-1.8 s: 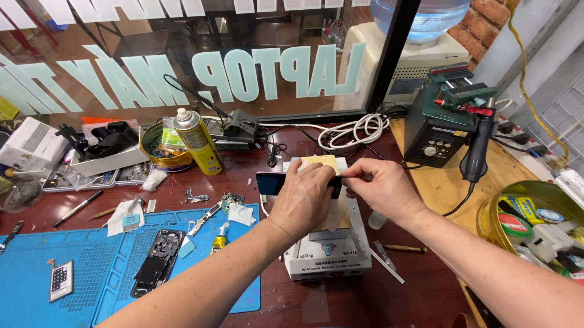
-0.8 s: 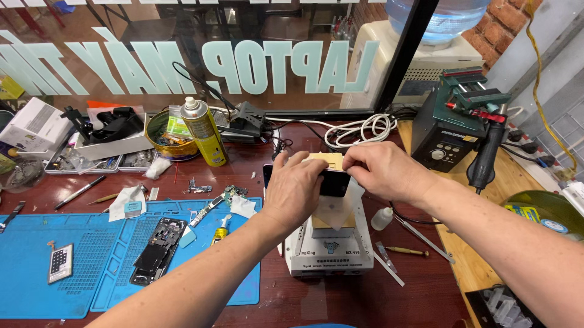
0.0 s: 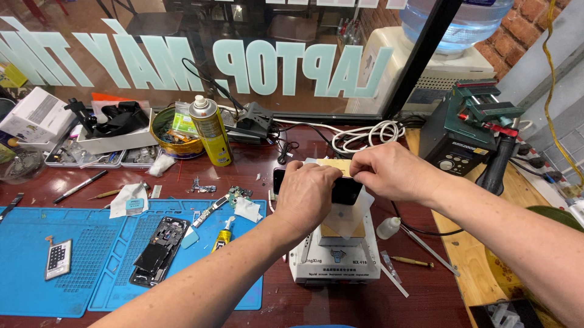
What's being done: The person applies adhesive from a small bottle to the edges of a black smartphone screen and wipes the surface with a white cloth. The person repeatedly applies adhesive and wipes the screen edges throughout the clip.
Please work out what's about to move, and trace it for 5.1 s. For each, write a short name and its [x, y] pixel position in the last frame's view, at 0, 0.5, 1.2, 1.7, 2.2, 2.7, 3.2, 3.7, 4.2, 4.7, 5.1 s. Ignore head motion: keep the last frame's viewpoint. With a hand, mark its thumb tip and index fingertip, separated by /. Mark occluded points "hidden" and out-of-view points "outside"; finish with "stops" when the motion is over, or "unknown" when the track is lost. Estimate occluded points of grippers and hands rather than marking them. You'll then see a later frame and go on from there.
thin small pry blade: [351, 176] [345, 175] [358, 179] [362, 179] [360, 185] [361, 187] [363, 183] [360, 182] [363, 183] [365, 178] [366, 177]
left hand: [329, 185]/[337, 181] [328, 184]/[337, 184] [331, 185]/[338, 183] [335, 186]/[347, 173] [344, 197]/[347, 191] [347, 202]/[348, 191] [347, 202]/[350, 188] [347, 204]/[350, 186] [345, 206]/[349, 190] [343, 194]/[360, 175] [338, 189]/[337, 181]
right hand: [359, 177]/[355, 173] [358, 178]/[353, 177] [365, 179]/[360, 176] [366, 185]/[363, 183] [372, 189]/[365, 183] [370, 189]/[363, 181] [368, 186]/[365, 181] [366, 184]/[364, 179] [367, 188]/[362, 186] [368, 183]/[366, 177] [369, 180]/[366, 177]

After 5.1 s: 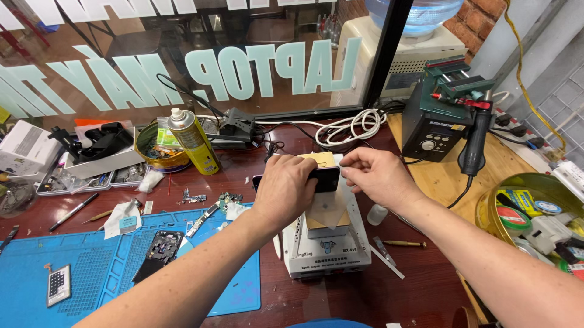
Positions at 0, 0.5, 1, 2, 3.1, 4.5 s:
small translucent dropper bottle: [378, 214] [378, 214] [378, 214] [378, 214] [378, 214] [367, 158]
right hand: [342, 169]/[340, 167] [337, 168]/[338, 165] [331, 173]/[334, 167] [332, 170]/[334, 166] [331, 169]/[333, 166] [361, 165]/[367, 152]

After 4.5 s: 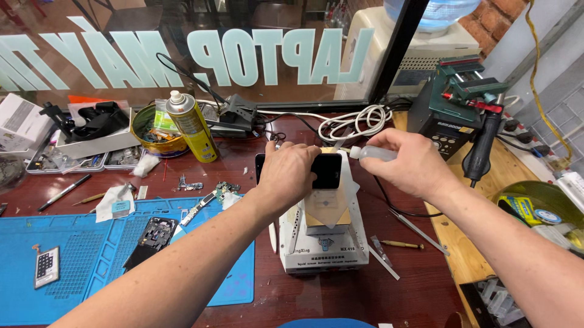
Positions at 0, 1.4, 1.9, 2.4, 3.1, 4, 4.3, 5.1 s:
small translucent dropper bottle: [372, 154] [367, 159] [367, 159] [385, 198] [373, 204] stops
left hand: [309, 177]/[315, 159] [308, 177]/[316, 158] [307, 177]/[312, 161] [308, 169]/[314, 157] [318, 168]/[317, 161] stops
right hand: [365, 161]/[372, 147] [359, 159]/[368, 164] [365, 151]/[367, 157] [381, 203]/[387, 188] [342, 156]/[336, 147] [337, 158]/[339, 153] [335, 159]/[337, 152] [329, 159]/[332, 152]

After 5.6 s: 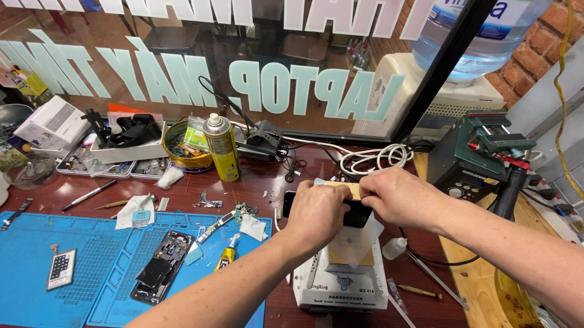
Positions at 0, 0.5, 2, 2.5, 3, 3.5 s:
thin small pry blade: hidden hidden [369, 207] [371, 205] [374, 203] [379, 186]
left hand: [346, 208]/[343, 207] [345, 208]/[346, 205] [345, 211]/[345, 208] [351, 222]/[356, 209] [358, 229]/[359, 209] [360, 224]/[362, 209]
right hand: [365, 203]/[368, 199] [364, 203]/[367, 201] [375, 212]/[371, 209] [379, 212]/[372, 204] [384, 207]/[377, 200] [388, 191]/[382, 186]

